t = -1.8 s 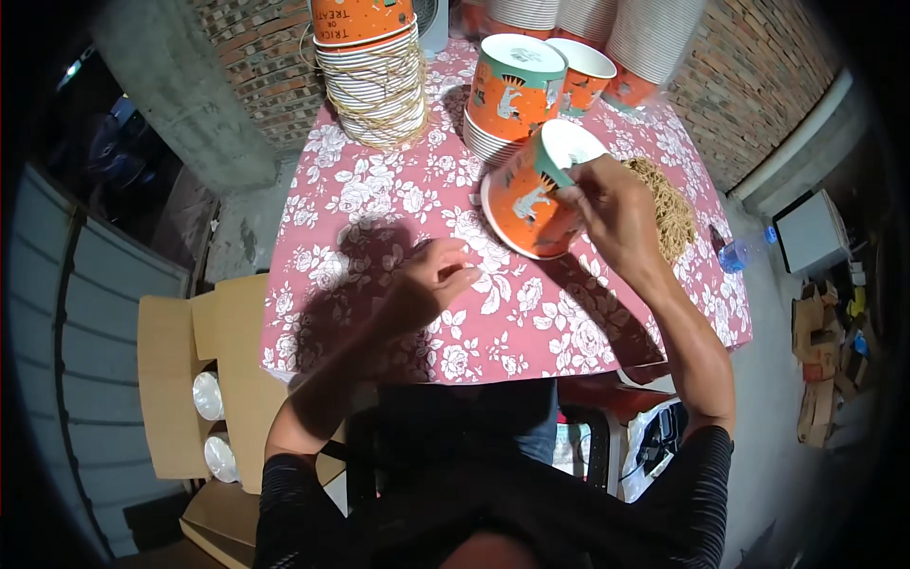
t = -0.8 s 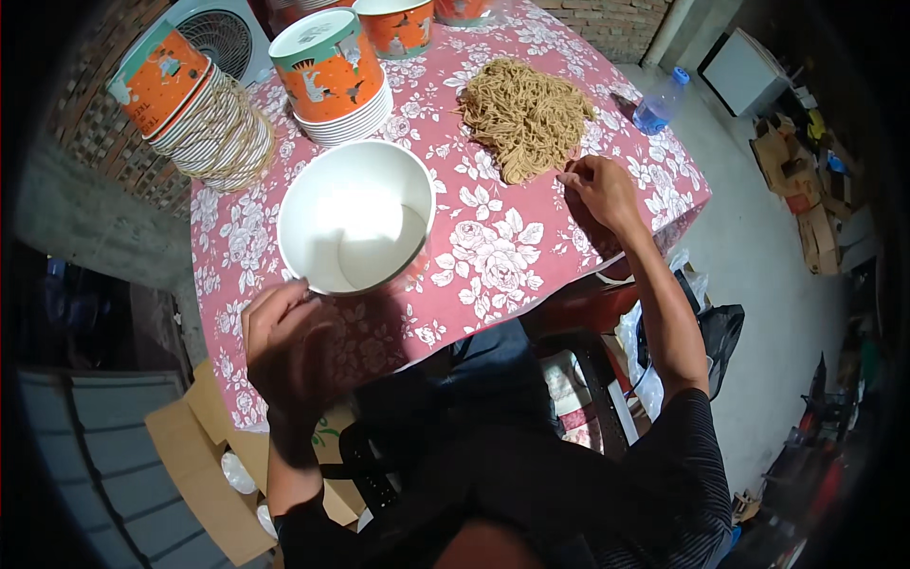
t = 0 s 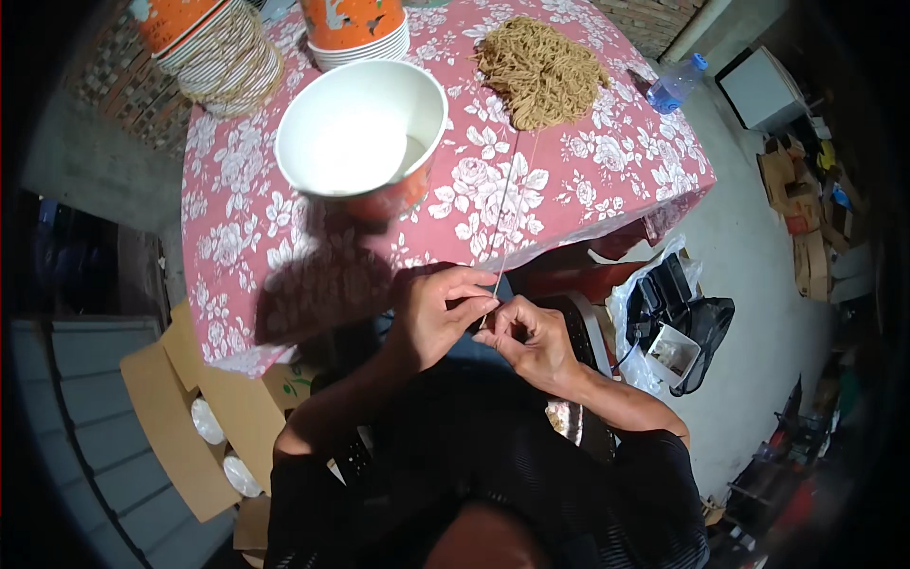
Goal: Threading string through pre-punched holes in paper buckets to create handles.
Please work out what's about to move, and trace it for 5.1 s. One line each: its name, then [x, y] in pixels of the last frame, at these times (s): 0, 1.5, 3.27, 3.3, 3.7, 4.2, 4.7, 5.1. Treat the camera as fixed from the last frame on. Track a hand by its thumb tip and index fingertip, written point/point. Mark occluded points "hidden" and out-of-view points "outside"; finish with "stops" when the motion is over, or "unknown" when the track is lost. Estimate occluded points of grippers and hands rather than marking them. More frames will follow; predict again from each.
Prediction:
orange Halloween paper bucket: [363, 139] [363, 139] [445, 417] [444, 414] [427, 414] [422, 413] [415, 402] [415, 426]
piece of tan twine: [505, 242] [476, 269] [498, 341] [499, 338] [482, 336] [483, 340] [481, 338] [474, 345]
left hand: [487, 305]/[488, 282] [430, 371]/[420, 354] [413, 419]/[414, 406] [411, 418]/[410, 405] [376, 425]/[381, 406] [396, 413]/[398, 397] [358, 401]/[365, 396] [365, 432]/[366, 417]
right hand: [480, 336]/[502, 338] [448, 372]/[442, 364] [468, 369]/[472, 369] [470, 368]/[473, 369] [454, 372]/[459, 374] [438, 369]/[447, 370] [440, 374]/[445, 375] [431, 378]/[436, 378]

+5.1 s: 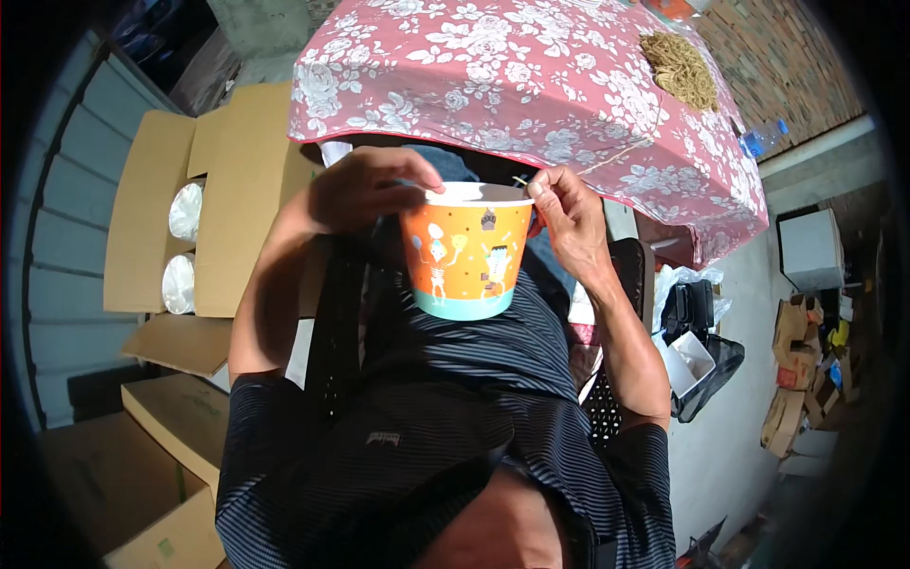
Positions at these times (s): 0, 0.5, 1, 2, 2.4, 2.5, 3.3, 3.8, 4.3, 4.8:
orange Halloween paper bucket: [465, 250] [470, 250] [476, 251] [490, 246] [461, 214] [462, 202] [464, 224] [465, 226] stops
piece of tan twine: [596, 166] [593, 170] [600, 203] [598, 171] [598, 199] [599, 198] [589, 200] [587, 202] stops
left hand: [427, 201]/[437, 190] [450, 265]/[463, 253] [462, 299]/[463, 282] [473, 243]/[460, 217] [482, 256]/[465, 230] [481, 258]/[465, 234] [485, 262]/[467, 244] [490, 271]/[472, 251] [494, 250]/[505, 239] [497, 249]/[495, 246]
right hand: [533, 185]/[531, 195] [539, 218]/[541, 222] [552, 262]/[559, 260] [562, 216]/[567, 217] [534, 265]/[546, 264] [535, 266]/[545, 265] [528, 264]/[537, 262] [525, 264]/[533, 260] [522, 267]/[530, 260] [519, 275]/[534, 238]

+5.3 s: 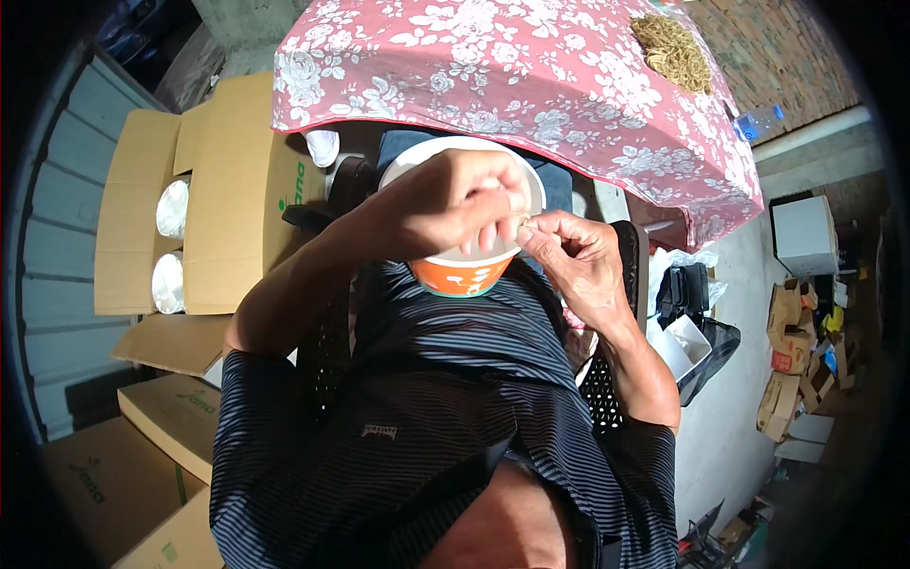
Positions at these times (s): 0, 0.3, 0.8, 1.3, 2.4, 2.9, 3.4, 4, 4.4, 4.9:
orange Halloween paper bucket: [462, 222] [471, 221] [470, 224] [476, 222] [539, 243] [538, 241] [537, 238] [542, 237] stops
piece of tan twine: [526, 220] [530, 205] [541, 207] [552, 210] [634, 225] [627, 225] [599, 282] [612, 272] stops
left hand: [507, 201]/[510, 207] [511, 210]/[499, 207] [533, 208]/[535, 209] [540, 217]/[536, 211] [600, 260]/[587, 265] [598, 250]/[590, 258] [608, 264]/[612, 251] [602, 283]/[612, 266] [606, 262]/[608, 252] [600, 260]/[599, 254]
right hand: [519, 237]/[514, 236] [526, 226]/[520, 231] [530, 231]/[526, 243] [536, 233]/[531, 238] [630, 272]/[628, 262] [602, 271]/[607, 266] [600, 294]/[597, 299] [620, 278]/[607, 287] [610, 275]/[603, 264] [601, 273]/[600, 272]

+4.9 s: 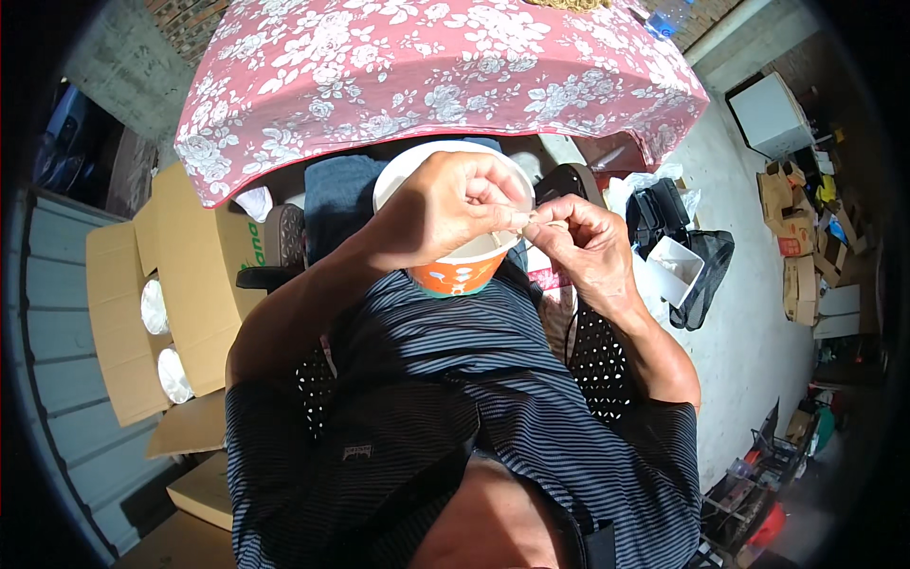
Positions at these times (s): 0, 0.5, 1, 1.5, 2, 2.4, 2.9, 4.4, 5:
orange Halloween paper bucket: [454, 222] [450, 212] [454, 217] [454, 217] [443, 217] [446, 213] [468, 212] [443, 200] [455, 198]
piece of tan twine: [546, 223] [551, 222] [540, 218] [530, 231] [529, 219] [539, 233] [574, 223] [540, 190] [562, 161]
left hand: [517, 221]/[517, 213] [507, 207]/[509, 199] [523, 219]/[522, 229] [519, 215]/[519, 222] [490, 218]/[512, 202] [514, 240]/[515, 223] [497, 240]/[501, 230] [455, 245]/[452, 233] [460, 256]/[459, 240]
right hand: [531, 232]/[530, 231] [530, 228]/[528, 225] [539, 221]/[540, 221] [533, 229]/[541, 213] [557, 215]/[559, 222] [550, 228]/[548, 228] [645, 200]/[629, 223] [576, 190]/[561, 172] [595, 137]/[585, 126]

